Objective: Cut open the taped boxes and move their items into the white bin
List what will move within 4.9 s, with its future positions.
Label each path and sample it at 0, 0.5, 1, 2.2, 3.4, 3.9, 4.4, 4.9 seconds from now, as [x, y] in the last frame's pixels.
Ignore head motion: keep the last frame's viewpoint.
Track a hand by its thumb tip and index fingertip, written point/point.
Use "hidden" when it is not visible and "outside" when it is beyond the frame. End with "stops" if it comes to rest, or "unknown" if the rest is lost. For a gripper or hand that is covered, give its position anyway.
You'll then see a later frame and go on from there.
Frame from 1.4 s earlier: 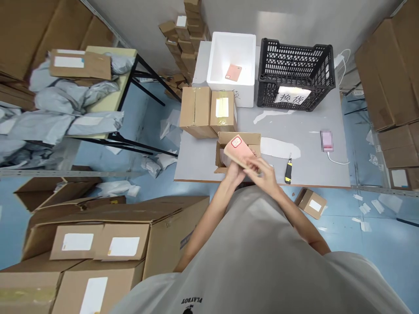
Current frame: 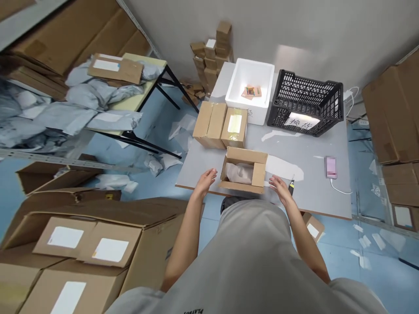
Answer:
open cardboard box with padding: [243, 171] [248, 176] [286, 215] [372, 276] [328, 222] stops
left hand: [217, 167]/[216, 168] [224, 172]/[227, 176] [258, 213]/[258, 205] unknown
right hand: [270, 176]/[271, 176] [269, 180]/[269, 178] [312, 226]/[308, 221] outside/[410, 308] [343, 252]/[323, 229] [296, 242]/[287, 221] [278, 221]/[272, 205] [260, 172]/[255, 169]

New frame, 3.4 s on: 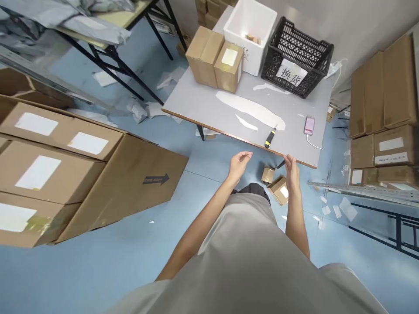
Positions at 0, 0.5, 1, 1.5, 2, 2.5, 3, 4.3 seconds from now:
larger taped cardboard box: [204, 55] [204, 55] [204, 55] [204, 55] [204, 55] [200, 53] [186, 72] [239, 119]
left hand: [252, 155]/[252, 155] [218, 148]/[220, 147] [208, 125]/[210, 129] [210, 93]/[210, 99] [206, 62]/[197, 58] [210, 65]/[187, 48] [192, 84]/[168, 61] [223, 129]/[214, 119]
right hand: [295, 158]/[286, 154] [260, 139]/[256, 138] [248, 125]/[247, 126] [240, 89]/[238, 97] [238, 71]/[237, 80] [236, 92]/[238, 102] [227, 91]/[229, 99] [255, 131]/[258, 132]

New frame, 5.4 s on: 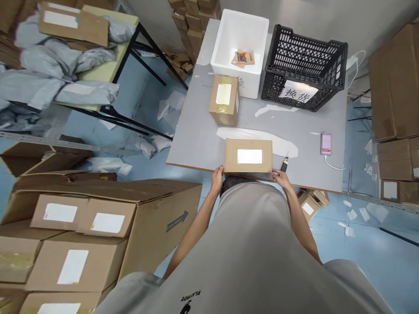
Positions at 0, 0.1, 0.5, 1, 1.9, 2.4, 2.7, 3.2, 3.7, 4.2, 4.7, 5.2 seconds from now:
larger taped cardboard box: [248, 157] [249, 155] [248, 155] [243, 155] [241, 155] [240, 158] [241, 155] [235, 156] [238, 158] [236, 155] [236, 155] [232, 154]
left hand: [221, 168]/[225, 166] [221, 166]/[225, 164] [217, 153]/[220, 152] [218, 154]/[219, 151] [217, 159]/[218, 156] [214, 166]/[217, 164] [215, 167]/[219, 164] [210, 157]/[213, 153] [215, 172]/[218, 164] [214, 160]/[215, 156] [212, 168]/[214, 165] [205, 152]/[207, 151]
right hand: [269, 173]/[268, 171] [269, 171]/[268, 170] [272, 159]/[271, 156] [265, 157]/[266, 160] [263, 160]/[262, 163] [261, 171]/[259, 173] [257, 174]/[258, 173] [257, 160]/[260, 160] [255, 173]/[255, 171] [257, 162]/[258, 161] [253, 172]/[253, 171] [255, 158]/[257, 157]

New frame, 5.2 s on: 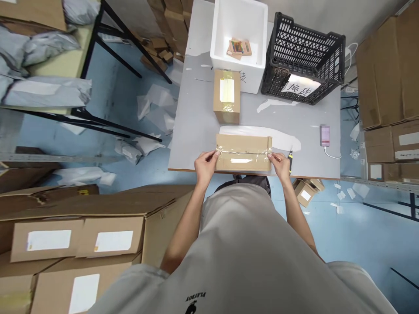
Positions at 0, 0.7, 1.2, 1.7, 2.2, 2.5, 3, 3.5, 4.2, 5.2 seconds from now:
larger taped cardboard box: [244, 153] [247, 153] [257, 152] [242, 152] [256, 152] [262, 153] [236, 154] [246, 152] [267, 153] [236, 154]
left hand: [218, 152]/[217, 152] [214, 146]/[216, 152] [236, 149]/[234, 151] [225, 148]/[221, 148] [229, 146]/[228, 150] [241, 150]/[239, 154] [212, 152]/[211, 151] [228, 154]/[230, 151] [250, 158]/[252, 152] [214, 140]/[209, 137]
right hand: [268, 154]/[268, 154] [271, 153]/[270, 155] [278, 153]/[275, 150] [260, 151]/[257, 153] [281, 153]/[278, 154] [283, 156]/[282, 153] [257, 156]/[253, 156] [271, 154]/[267, 159] [283, 153]/[282, 150] [262, 153]/[263, 152]

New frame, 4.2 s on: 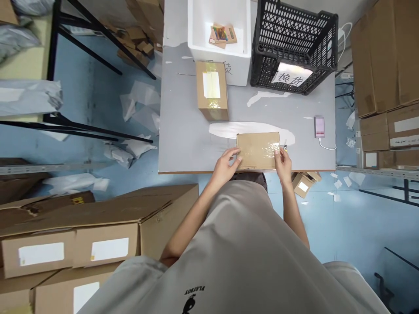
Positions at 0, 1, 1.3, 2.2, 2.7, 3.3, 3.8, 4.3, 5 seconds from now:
larger taped cardboard box: [257, 151] [226, 154] [227, 154] [227, 154] [227, 154] [256, 151] [261, 150] [258, 150] [257, 151]
smaller box with yellow tape and label: [212, 90] [212, 90] [212, 90] [222, 79] [231, 100] stops
black and yellow utility knife: [285, 148] [285, 148] [285, 148] [285, 148] [279, 151] [280, 148] [284, 138] [240, 150] [230, 152]
left hand: [241, 158]/[243, 151] [202, 140]/[197, 137] [204, 109]/[194, 103] [246, 102]/[237, 93] [199, 142]/[192, 138] [244, 153]/[233, 138] [248, 157]/[242, 143] [245, 162]/[242, 149] [246, 162]/[243, 149]
right hand: [275, 150]/[274, 146] [253, 151]/[255, 149] [244, 126]/[247, 124] [253, 111]/[258, 108] [278, 155]/[281, 154] [284, 150]/[282, 152] [293, 141]/[289, 134] [255, 156]/[252, 152] [251, 157]/[250, 154]

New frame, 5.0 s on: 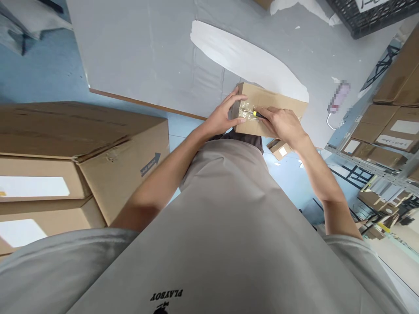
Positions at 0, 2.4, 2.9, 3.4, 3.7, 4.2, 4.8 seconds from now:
larger taped cardboard box: [270, 113] [252, 106] [284, 110] [283, 106] [280, 105] stops
black and yellow utility knife: [258, 114] [290, 119] [318, 102] [324, 104] [266, 130] [259, 124] [254, 127]
right hand: [257, 118]/[254, 111] [280, 116]/[279, 120] [304, 102]/[301, 106] [299, 113]/[300, 100] [262, 136]/[265, 118] [256, 131]/[259, 112] [258, 138]/[258, 123]

